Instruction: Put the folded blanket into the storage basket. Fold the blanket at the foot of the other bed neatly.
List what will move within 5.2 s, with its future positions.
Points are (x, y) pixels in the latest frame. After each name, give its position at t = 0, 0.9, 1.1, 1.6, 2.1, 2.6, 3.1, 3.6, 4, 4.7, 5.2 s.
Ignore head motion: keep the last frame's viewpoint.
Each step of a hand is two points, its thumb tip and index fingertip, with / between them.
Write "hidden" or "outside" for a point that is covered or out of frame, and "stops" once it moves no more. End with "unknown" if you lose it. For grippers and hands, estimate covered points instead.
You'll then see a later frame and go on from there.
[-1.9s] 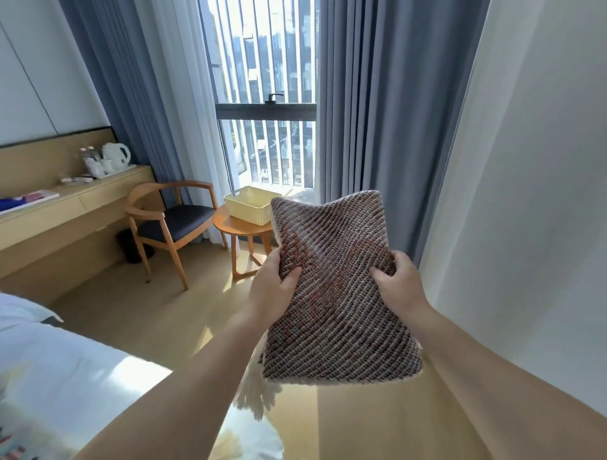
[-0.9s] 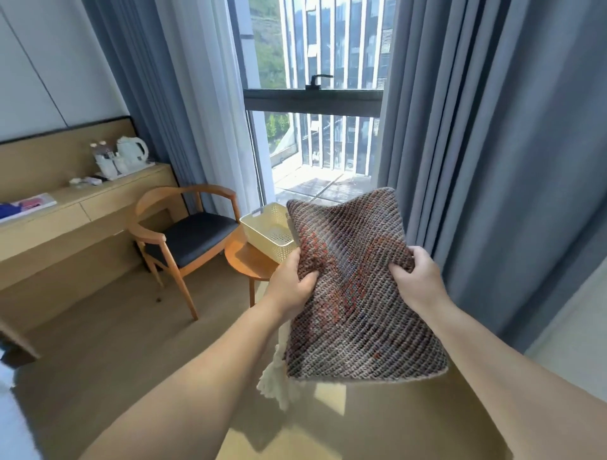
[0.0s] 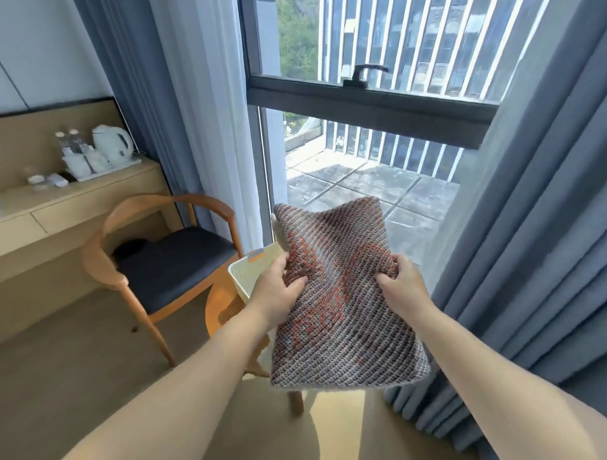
patterned knit blanket with tassels: (343, 297) (313, 211) (296, 231) (282, 277) (284, 286) (281, 287) (280, 288) (277, 299) (277, 299) hidden hidden
left hand: (308, 276)/(295, 254) (290, 219)/(284, 211) (278, 248)/(269, 241) (262, 295)/(243, 289) (269, 278)/(254, 274) (281, 296)/(266, 292) (279, 296)/(264, 295) (212, 262)/(198, 258) (30, 318)/outside unknown
right hand: (378, 273)/(377, 260) (331, 207)/(333, 202) (312, 225)/(312, 218) (298, 266)/(297, 261) (276, 272)/(272, 260) (292, 297)/(293, 285) (292, 302)/(292, 287) (239, 249)/(241, 242) (96, 261)/(104, 256) unknown

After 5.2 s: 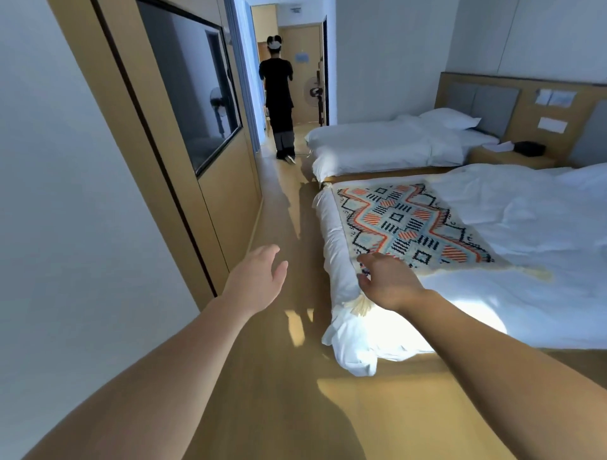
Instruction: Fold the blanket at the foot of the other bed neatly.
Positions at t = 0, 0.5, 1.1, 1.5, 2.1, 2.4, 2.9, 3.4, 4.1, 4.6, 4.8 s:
patterned knit blanket with tassels: (403, 226) (403, 226) (403, 226) (403, 226) (403, 226) (403, 226) (403, 226) (403, 226) (419, 236) (409, 235) (400, 228)
left hand: (283, 260)/(276, 246) (294, 202)/(289, 195) (323, 172)/(322, 170) (332, 163)/(336, 160) (389, 175)/(396, 172) (409, 180)/(416, 177) (430, 214)/(440, 212) (448, 246)/(459, 242) (450, 250)/(461, 246) (455, 223)/(463, 223) (445, 215)/(444, 216)
right hand: (358, 272)/(358, 259) (339, 209)/(340, 202) (356, 185)/(361, 183) (364, 181)/(369, 183) (410, 195)/(417, 197) (426, 202)/(432, 204) (435, 229)/(449, 232) (453, 252)/(471, 258) (509, 265)/(504, 265) (480, 255)/(474, 252) (469, 250)/(465, 248)

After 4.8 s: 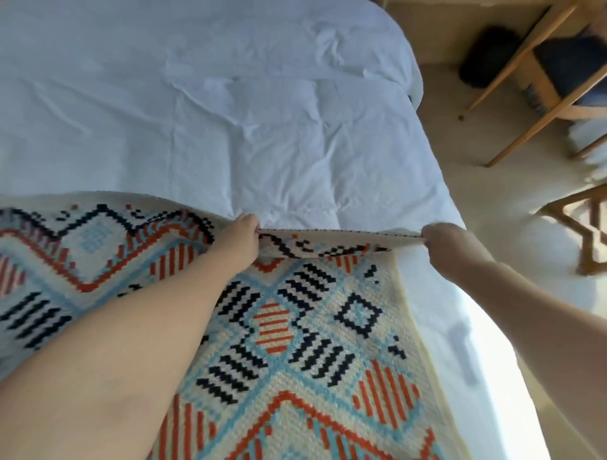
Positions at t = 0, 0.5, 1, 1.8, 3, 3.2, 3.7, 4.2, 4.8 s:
patterned knit blanket with tassels: (218, 337) (186, 382) (191, 425) (203, 391) (159, 417) (159, 417) (159, 417) (168, 405) (149, 435)
left hand: (253, 228)/(256, 233) (238, 326)/(242, 319) outside outside outside outside outside (36, 260)/(77, 234) outside
right hand: (441, 241)/(431, 246) (473, 320)/(467, 332) (511, 423)/(504, 428) outside outside outside (67, 413)/(78, 395) (137, 337)/(135, 337) (77, 365)/(67, 386)

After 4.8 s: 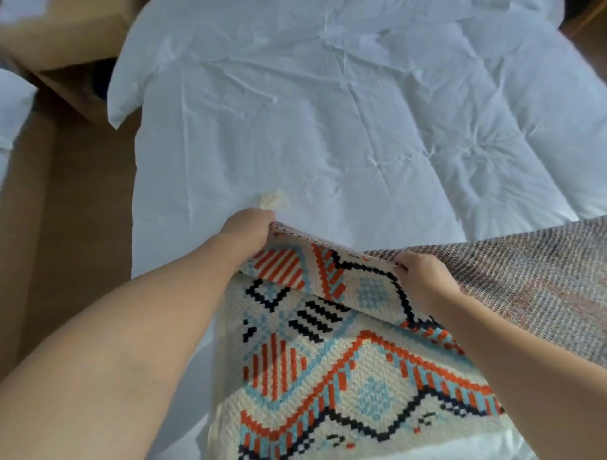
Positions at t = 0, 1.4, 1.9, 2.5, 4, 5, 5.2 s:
patterned knit blanket with tassels: (417, 337) (421, 325) (406, 315) (406, 315) (481, 331) (576, 449) outside
left hand: (263, 226)/(269, 229) outside/(268, 452) (449, 390)/(429, 351) (599, 379)/(570, 335) outside outside outside
right hand: (400, 265)/(402, 279) outside/(374, 433) (468, 394)/(467, 354) outside outside outside outside

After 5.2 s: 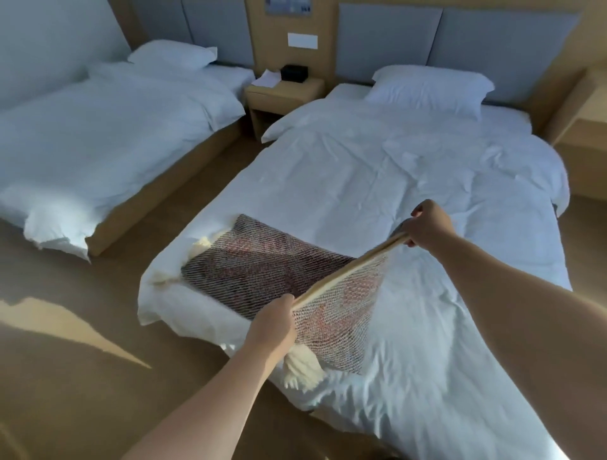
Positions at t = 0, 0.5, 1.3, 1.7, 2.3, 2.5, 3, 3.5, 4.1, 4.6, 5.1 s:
patterned knit blanket with tassels: (299, 285) (290, 270) (246, 255) (239, 262) (255, 262) (264, 271) (264, 271) (264, 271) (265, 273) (256, 259) (231, 249)
left hand: (288, 307)/(293, 301) (233, 268)/(239, 266) (187, 247)/(193, 247) (184, 254)/(189, 255) (205, 259)/(210, 250) (238, 263)/(239, 254) (280, 277)/(281, 265) (274, 308)/(283, 289) (311, 314)/(317, 293) (300, 295)/(296, 266) (235, 263)/(243, 242)
right hand: (400, 232)/(411, 218) (337, 192)/(327, 189) (266, 190)/(259, 188) (249, 203)/(246, 203) (236, 221)/(244, 217) (249, 238)/(263, 228) (323, 263)/(343, 257) (287, 319)/(311, 317) (336, 257)/(347, 259) (299, 228)/(301, 227) (266, 207)/(270, 205)

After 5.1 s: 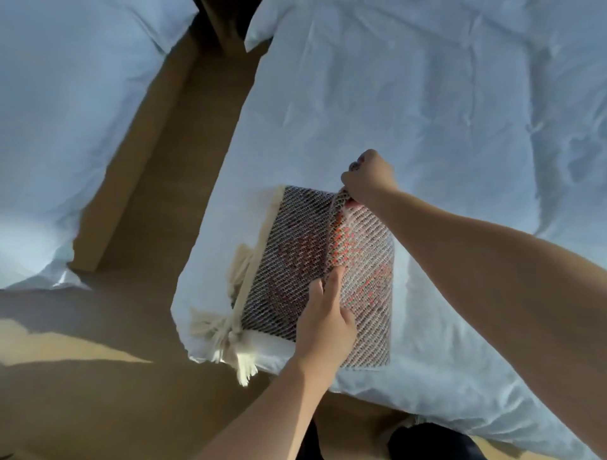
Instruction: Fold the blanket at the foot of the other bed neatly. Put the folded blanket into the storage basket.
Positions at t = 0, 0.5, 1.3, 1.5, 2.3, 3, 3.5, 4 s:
patterned knit blanket with tassels: (322, 275) (299, 270) (305, 266) (305, 266) (303, 264) (376, 239) hidden hidden
left hand: (345, 305)/(345, 262) (251, 288)/(250, 257) (284, 254)/(276, 232) (288, 244)/(277, 232) (277, 241)/(262, 242) (331, 185)/(318, 176) unknown
right hand: (354, 176)/(356, 169) (282, 184)/(288, 174) (313, 213)/(332, 190) (332, 216)/(358, 196) (328, 272)/(359, 258) (428, 245)/(464, 227) unknown

